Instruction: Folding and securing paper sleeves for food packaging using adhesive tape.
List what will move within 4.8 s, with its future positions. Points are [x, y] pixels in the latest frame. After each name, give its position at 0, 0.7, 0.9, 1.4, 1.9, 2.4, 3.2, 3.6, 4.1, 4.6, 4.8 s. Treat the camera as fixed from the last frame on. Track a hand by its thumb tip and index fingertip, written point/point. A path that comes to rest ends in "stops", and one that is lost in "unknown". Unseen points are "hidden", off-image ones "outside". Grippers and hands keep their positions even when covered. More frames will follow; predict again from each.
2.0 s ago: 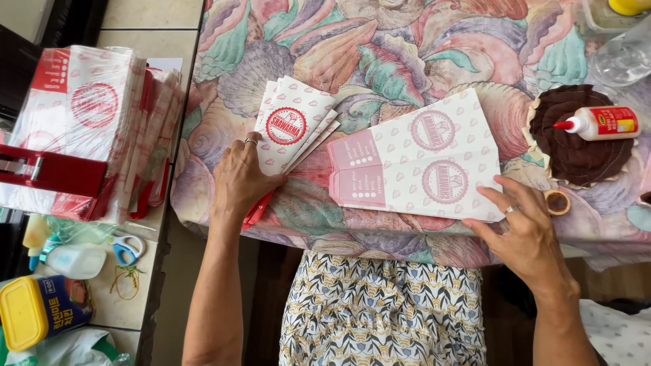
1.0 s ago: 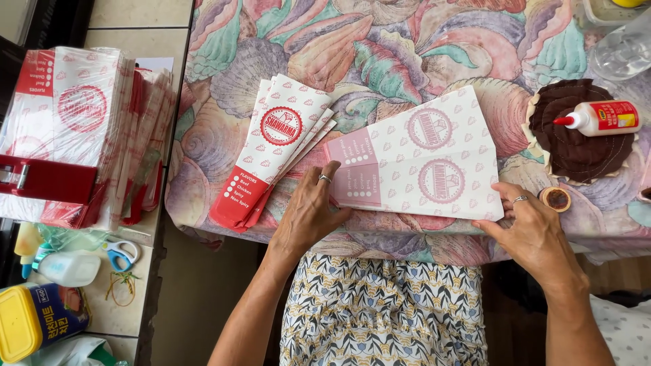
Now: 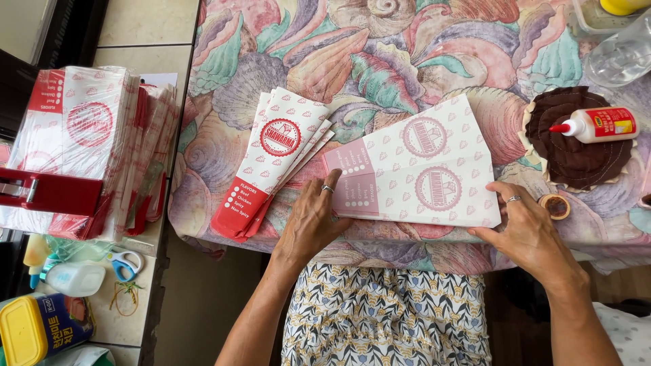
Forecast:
left hand: [348, 221]/[339, 170] [349, 222]/[339, 177] [348, 222]/[334, 177] [350, 219]/[338, 185] [351, 221]/[339, 186] [351, 218]/[338, 195] [353, 218]/[343, 200] [354, 218]/[344, 200] [354, 215]/[343, 200] [349, 207]/[342, 200] [349, 207]/[342, 199]
right hand: [475, 231]/[491, 186] [473, 232]/[493, 189] [481, 235]/[499, 195] [481, 233]/[495, 205] [484, 229]/[496, 207] [483, 230]/[495, 206] [415, 221]/[417, 219] [417, 220]/[417, 217] [419, 215]/[417, 214] stops

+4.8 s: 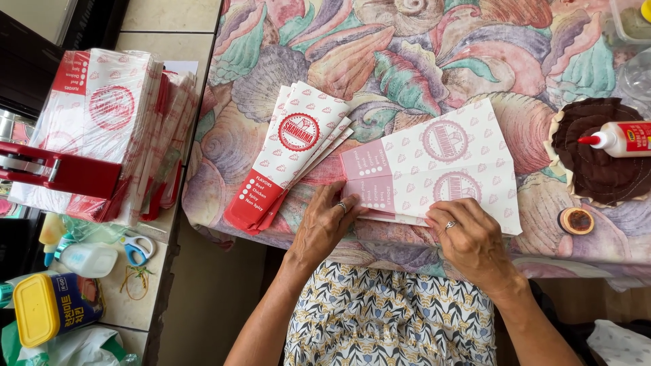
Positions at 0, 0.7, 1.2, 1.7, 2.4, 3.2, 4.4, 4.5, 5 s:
left hand: [364, 207]/[357, 198] [369, 219]/[358, 198] [367, 212]/[357, 197] [365, 208]/[357, 197] [364, 208]/[357, 196] [360, 210]/[359, 206] [359, 206]/[355, 207] [362, 206]/[356, 207] [359, 206]/[352, 210]
right hand: [430, 221]/[429, 216] [428, 222]/[429, 219] [431, 221]/[429, 218] [422, 224]/[427, 218] [400, 218]/[401, 215] [395, 216]/[398, 214] [400, 215]/[403, 218] [400, 215]/[402, 218] [400, 211]/[400, 211]

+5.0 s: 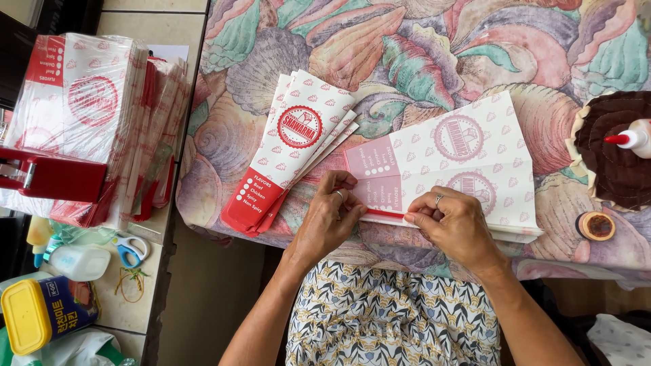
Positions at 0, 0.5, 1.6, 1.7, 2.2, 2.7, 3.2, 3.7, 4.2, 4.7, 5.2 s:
small brown tape roll: [596, 226] [596, 226] [596, 226] [596, 226] [596, 226] [596, 226] [596, 226] [596, 226] [596, 226] [596, 226] [542, 237]
left hand: [365, 207]/[357, 211] [366, 208]/[358, 212] [372, 244]/[395, 216] [383, 245]/[402, 218] [404, 261]/[412, 217] [393, 267]/[425, 215] [400, 274]/[434, 217] [386, 249]/[429, 217] [386, 251]/[430, 217] [383, 247]/[430, 218] [379, 251]/[430, 218]
right hand: [408, 213]/[408, 214] [410, 214]/[409, 213] [437, 220]/[439, 224] [438, 219]/[441, 221] [438, 219]/[438, 218] [463, 227]/[468, 221] [457, 225]/[461, 221] [480, 231]/[486, 225] [485, 234]/[504, 225] [530, 233]/[526, 225] [525, 238]/[535, 225]

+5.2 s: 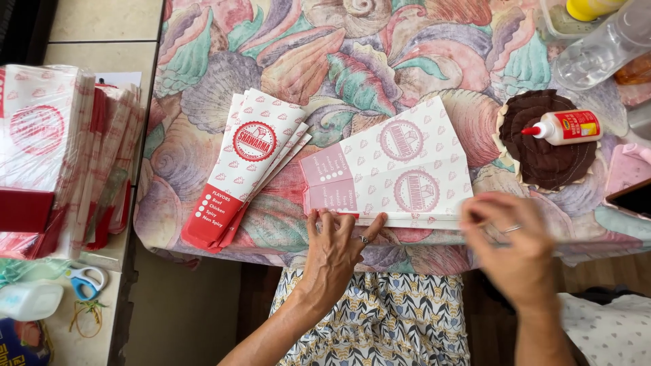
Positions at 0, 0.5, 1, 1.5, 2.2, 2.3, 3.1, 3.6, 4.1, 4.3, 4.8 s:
small brown tape roll: [476, 217] [467, 221] hidden hidden [350, 208] [349, 209] [307, 204] [280, 200] stops
left hand: [343, 250]/[384, 213] [338, 250]/[384, 213] [352, 250]/[384, 214] [363, 247]/[356, 213] [369, 249]/[355, 205] [368, 243]/[354, 207] [361, 224]/[363, 215] [290, 207]/[286, 194] [358, 239]/[369, 227] [358, 238]/[368, 227] [380, 234]/[363, 203]
right hand: [463, 219]/[469, 207] [461, 232]/[463, 214] [467, 234]/[474, 217] [389, 231]/[388, 215] [364, 224]/[366, 193] [380, 231]/[385, 217] [386, 225]/[381, 220] [380, 228]/[381, 217] [380, 215]/[389, 219] [378, 214]/[387, 218] [379, 212]/[382, 205]

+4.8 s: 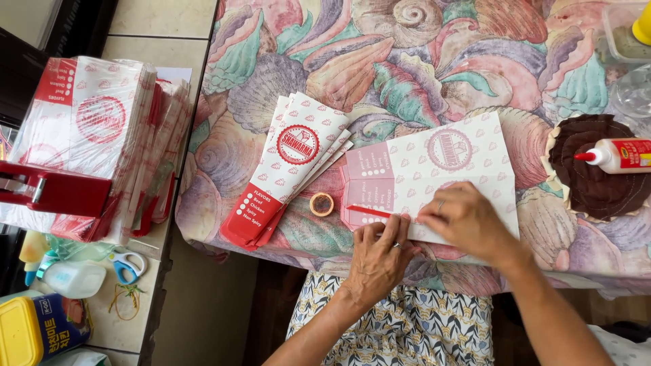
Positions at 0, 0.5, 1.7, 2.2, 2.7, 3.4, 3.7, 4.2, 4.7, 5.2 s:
red and white printed paper sleeve: [435, 185] [434, 181] [437, 208] stops
left hand: [420, 249]/[405, 216] [417, 245]/[406, 215] [365, 216]/[371, 211] [365, 218]/[370, 218] [364, 214]/[379, 206] [375, 220]/[381, 217] [376, 221]/[408, 213] [386, 234]/[408, 214] [383, 257]/[432, 223] [391, 252]/[424, 229]
right hand: [419, 226]/[422, 219] [418, 132]/[424, 134] [418, 222]/[423, 221] [459, 232]/[457, 228] [484, 237]/[476, 231] [480, 243]/[481, 234] [486, 243]/[485, 235] [474, 249]/[470, 235] [437, 227]/[451, 217] [358, 197]/[345, 204]

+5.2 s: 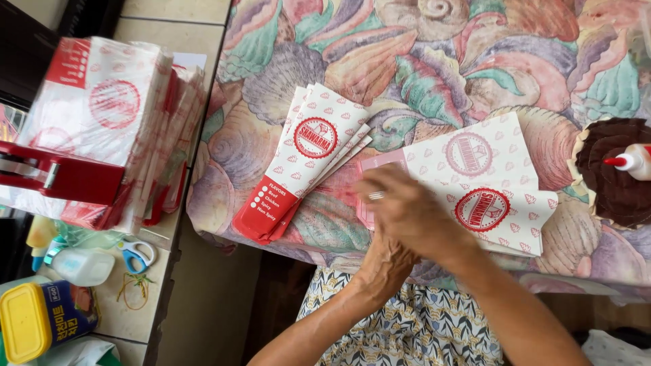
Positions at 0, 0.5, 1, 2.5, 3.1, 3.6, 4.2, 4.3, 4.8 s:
small brown tape roll: [337, 200] [337, 200] [337, 200] [337, 200] [337, 200] [577, 207] hidden hidden hidden
left hand: [405, 251]/[440, 228] [400, 254]/[451, 226] [392, 255]/[451, 225] [421, 247]/[452, 224] [459, 266]/[481, 229] [463, 264]/[490, 239] [437, 261]/[484, 246] [434, 260]/[483, 241] [456, 260]/[482, 240]
right hand: [377, 194]/[363, 201] [391, 192]/[384, 179] [503, 201]/[500, 190] [515, 249]/[517, 245] [513, 250]/[514, 247] [558, 205]/[567, 198] [363, 189]/[359, 177] [395, 190]/[386, 176] [441, 195]/[440, 186]

